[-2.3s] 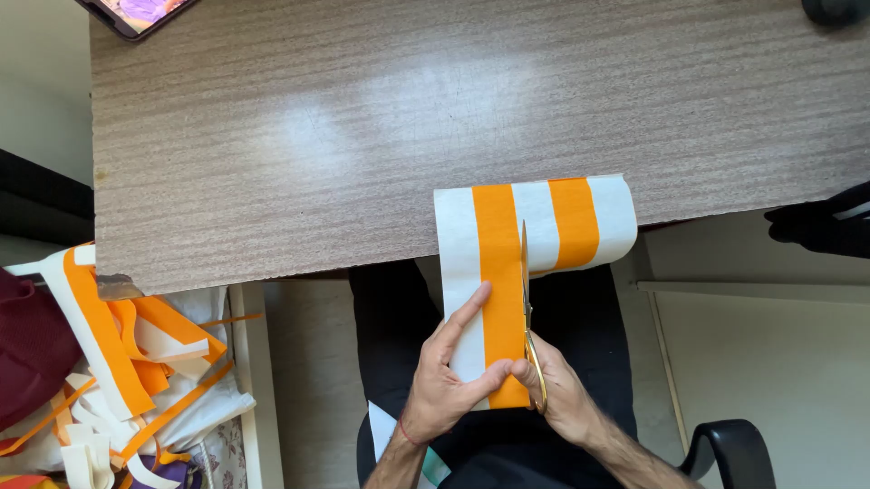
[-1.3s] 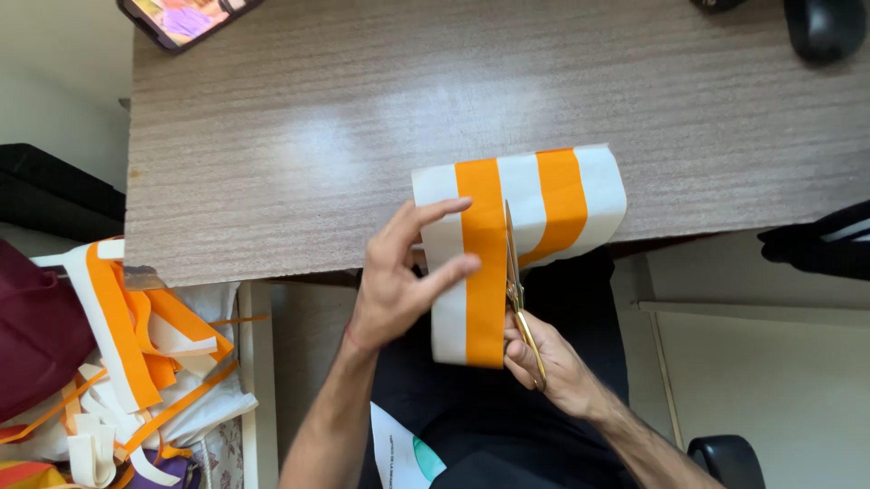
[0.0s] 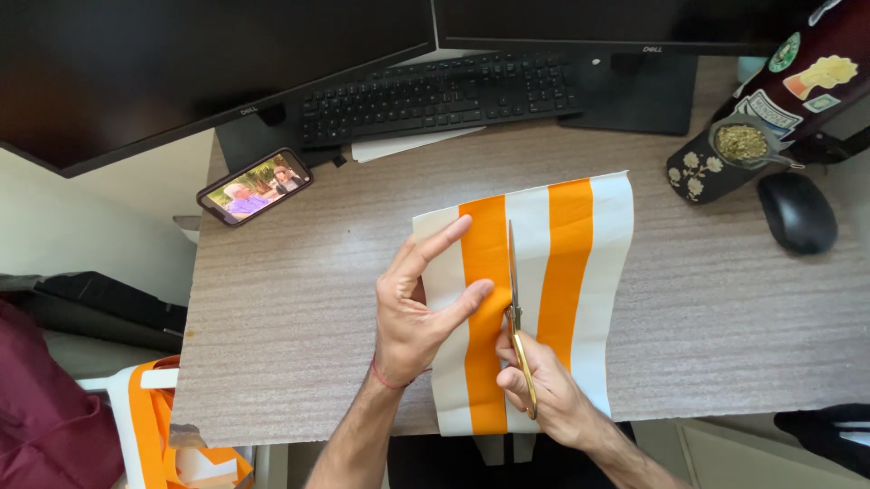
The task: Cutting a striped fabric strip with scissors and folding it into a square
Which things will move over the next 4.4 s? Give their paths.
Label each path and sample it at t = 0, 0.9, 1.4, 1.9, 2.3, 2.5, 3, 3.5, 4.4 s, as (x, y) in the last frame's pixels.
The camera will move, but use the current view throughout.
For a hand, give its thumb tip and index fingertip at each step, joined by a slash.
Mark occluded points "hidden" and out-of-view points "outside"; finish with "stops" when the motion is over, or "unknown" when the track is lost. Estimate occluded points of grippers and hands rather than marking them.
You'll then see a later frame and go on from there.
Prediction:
gold-handled scissors: (515, 315) (513, 316) (509, 311) (510, 303) (519, 319) (508, 314) (504, 371) (652, 314) (448, 239)
wide white and orange striped fabric: (565, 272) (555, 293) (548, 295) (538, 308) (538, 308) (538, 308) (538, 308) (538, 308) (495, 308)
narrow two-stripe orange and white fabric strip: (466, 299) (466, 319) (464, 320) (464, 331) (338, 429) outside (101, 478) (168, 394) (155, 453)
left hand: (487, 283)/(459, 221) (490, 310)/(466, 249) (486, 309)/(463, 249) (483, 320)/(462, 264) (336, 476)/(288, 411) outside (7, 460)/outside (87, 360)/(43, 328) (497, 472)/(473, 396)
right hand: (503, 374)/(512, 369) (501, 370)/(477, 350) (491, 362)/(483, 355) (491, 352)/(494, 358) (511, 351)/(509, 344) (501, 356)/(518, 354) (484, 361)/(510, 353) (618, 311)/(634, 334) (439, 262)/(449, 262)

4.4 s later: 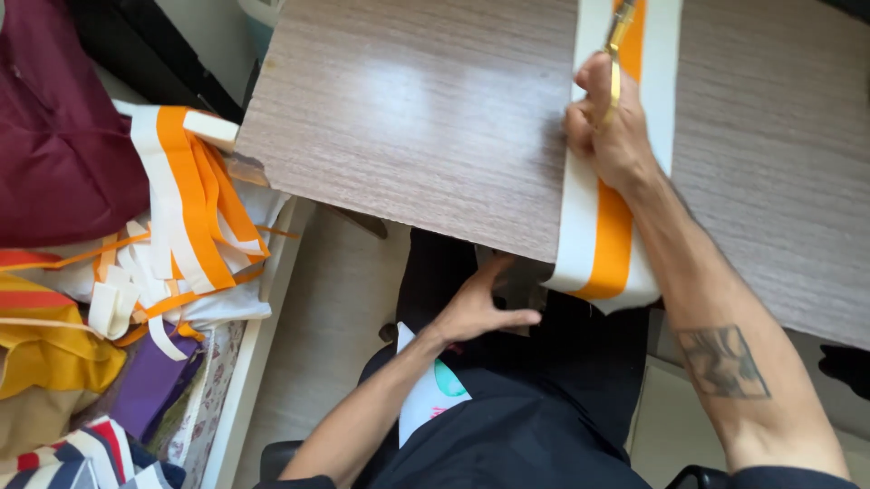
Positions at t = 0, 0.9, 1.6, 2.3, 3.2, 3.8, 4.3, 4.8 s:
gold-handled scissors: (616, 48) (635, 59) (702, 409) (615, 392) (614, 438) (582, 426) stops
wide white and orange striped fabric: (618, 156) (616, 199) (605, 208) (610, 213) (607, 218) (611, 243) (609, 256) (607, 259)
left hand: (533, 322)/(521, 256) (568, 340)/(569, 361) (567, 346)/(566, 369) (571, 358)/(555, 397) (579, 351)/(555, 397) (593, 370)/(573, 400) (595, 373)/(581, 397) (595, 374)/(581, 397)
right hand: (605, 64)/(586, 88) (610, 52)/(613, 53) (657, 432)/(650, 434) (595, 435)/(588, 410) (563, 479)/(587, 465) (570, 482)/(550, 451) (570, 479)/(557, 454) (570, 479)/(559, 456)

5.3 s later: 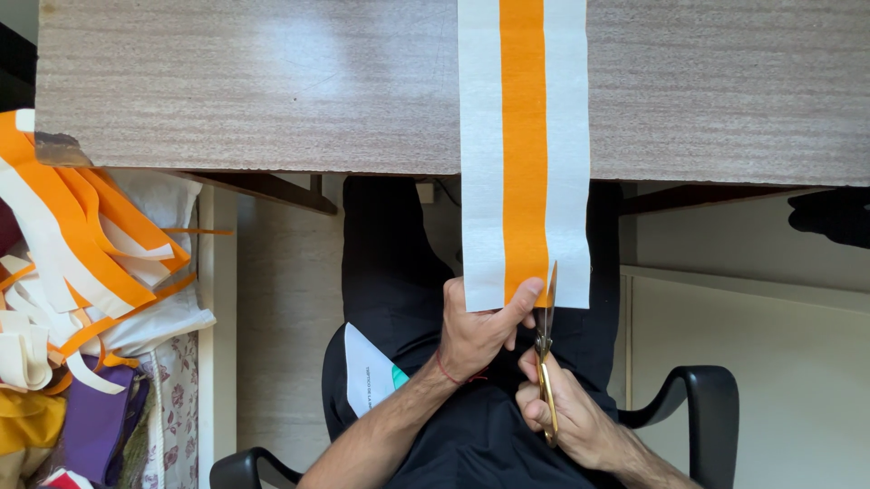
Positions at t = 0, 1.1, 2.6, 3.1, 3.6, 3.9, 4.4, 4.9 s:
gold-handled scissors: (544, 345) (543, 344) (540, 341) (549, 330) (549, 328) stops
left hand: (536, 282)/(530, 313) (536, 298)/(521, 332) (535, 301)/(542, 282) (536, 318)/(538, 309) (534, 319)/(536, 312) (533, 319)/(535, 309) (543, 325)/(545, 315) (539, 325)/(541, 311)
right hand: (530, 407)/(529, 389) (539, 403)/(524, 388) (526, 388)/(530, 390) (540, 384)/(504, 327) (535, 378)/(508, 317) (536, 377)/(506, 322) (546, 375)/(509, 317) (536, 372)/(507, 320)

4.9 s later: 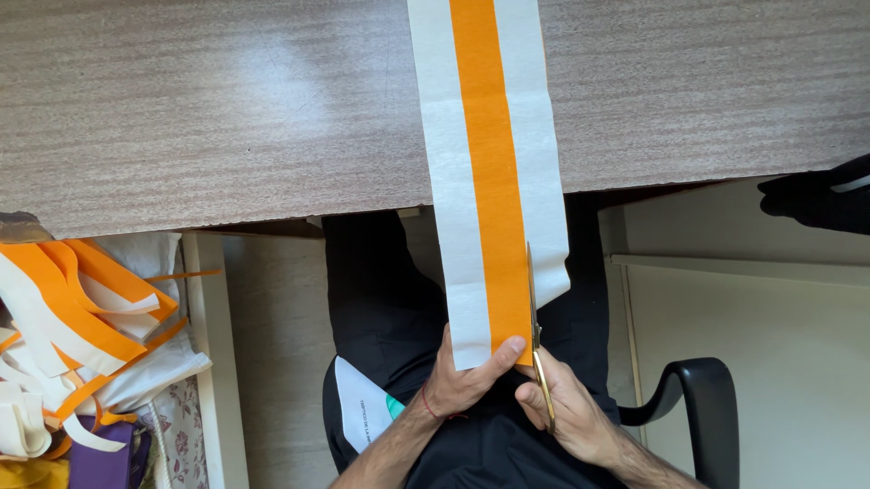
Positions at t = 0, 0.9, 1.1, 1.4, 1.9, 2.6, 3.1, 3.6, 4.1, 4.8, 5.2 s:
wide white and orange striped fabric: (493, 177) (500, 179) (499, 178) (502, 175) (488, 138) (508, 151) (508, 161) (508, 162) (505, 160) (520, 169) (517, 172)
left hand: (520, 340)/(522, 324) (521, 350)/(521, 343) (521, 349)/(520, 342) (520, 354)/(522, 335) (481, 267)/(467, 228) (516, 301)/(483, 212) (520, 302)/(485, 216) (519, 300)/(484, 217) (517, 304)/(481, 220) (526, 330)/(494, 241) (525, 332)/(494, 243)
right hand: (521, 389)/(492, 334) (519, 382)/(495, 353) (517, 377)/(492, 339) (517, 375)/(499, 355) (519, 382)/(528, 380) (527, 395)/(516, 381) (526, 389)/(510, 379) (513, 381)/(507, 377) (506, 381)/(520, 383) (527, 381)/(494, 360) (522, 380)/(494, 361)

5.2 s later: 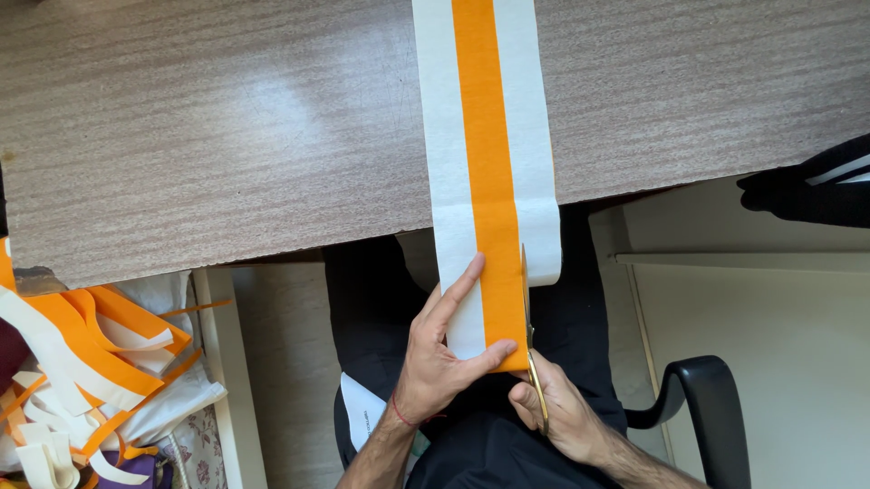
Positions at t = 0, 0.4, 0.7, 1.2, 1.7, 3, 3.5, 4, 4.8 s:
gold-handled scissors: (529, 334) (528, 334) (538, 333) (537, 331) (533, 326) (515, 340) (510, 339) (512, 335) (512, 332)
wide white and orange striped fabric: (492, 190) (490, 189) (508, 194) (508, 195) (505, 194) (454, 179) stops
left hand: (513, 344)/(476, 259) (510, 344)/(474, 261) (517, 362)/(487, 278) (519, 364)/(489, 281) (519, 364)/(488, 281) (482, 298)/(441, 222) (479, 303)/(438, 227) stops
right hand: (518, 391)/(493, 372) (506, 386)/(495, 378) (532, 387)/(506, 378) (521, 379)/(500, 367) (515, 375)/(503, 374) (515, 394)/(514, 384) (508, 393)/(499, 378) (506, 389)/(503, 380) (498, 389)/(512, 386)

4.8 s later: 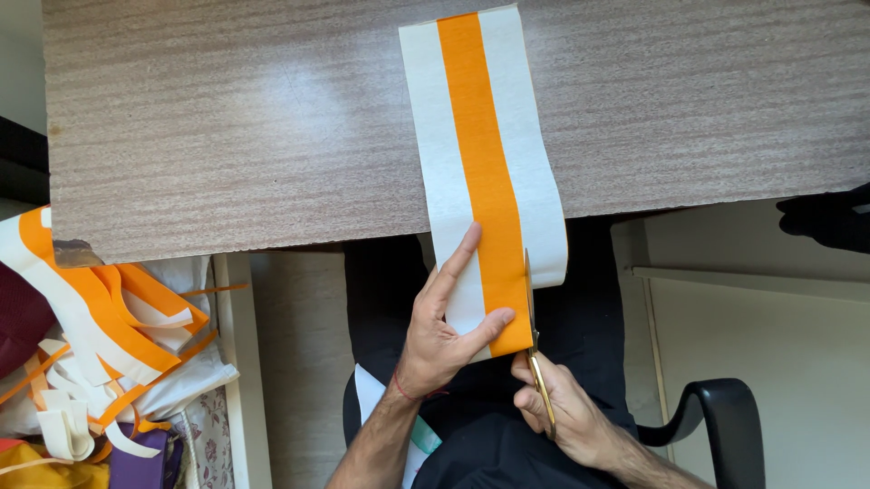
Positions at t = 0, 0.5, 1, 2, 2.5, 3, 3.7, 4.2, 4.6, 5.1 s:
gold-handled scissors: (533, 340) (532, 342) (548, 340) (541, 334) (553, 328) (552, 327) (550, 322) (548, 321) (550, 323) (538, 324)
wide white and orange striped fabric: (489, 183) (493, 189) (517, 205) (515, 206) (539, 224) (535, 223) (534, 224) (532, 225) (524, 224) (501, 202)
left hand: (509, 312)/(473, 233) (510, 319)/(476, 238) (526, 339)/(494, 252) (522, 339)/(491, 254) (529, 352)/(502, 267) (530, 359)/(505, 274) (529, 360)/(505, 276) (528, 359)/(505, 276) (507, 337)/(475, 230) (512, 282)/(482, 197)
right hand: (517, 396)/(528, 394) (521, 398)/(517, 387) (539, 398)/(514, 383) (518, 387)/(518, 382) (524, 376)/(511, 366) (532, 379)/(513, 365) (531, 373)/(517, 367) (523, 364)/(514, 364) (535, 366)/(536, 378) (541, 380)/(535, 373)

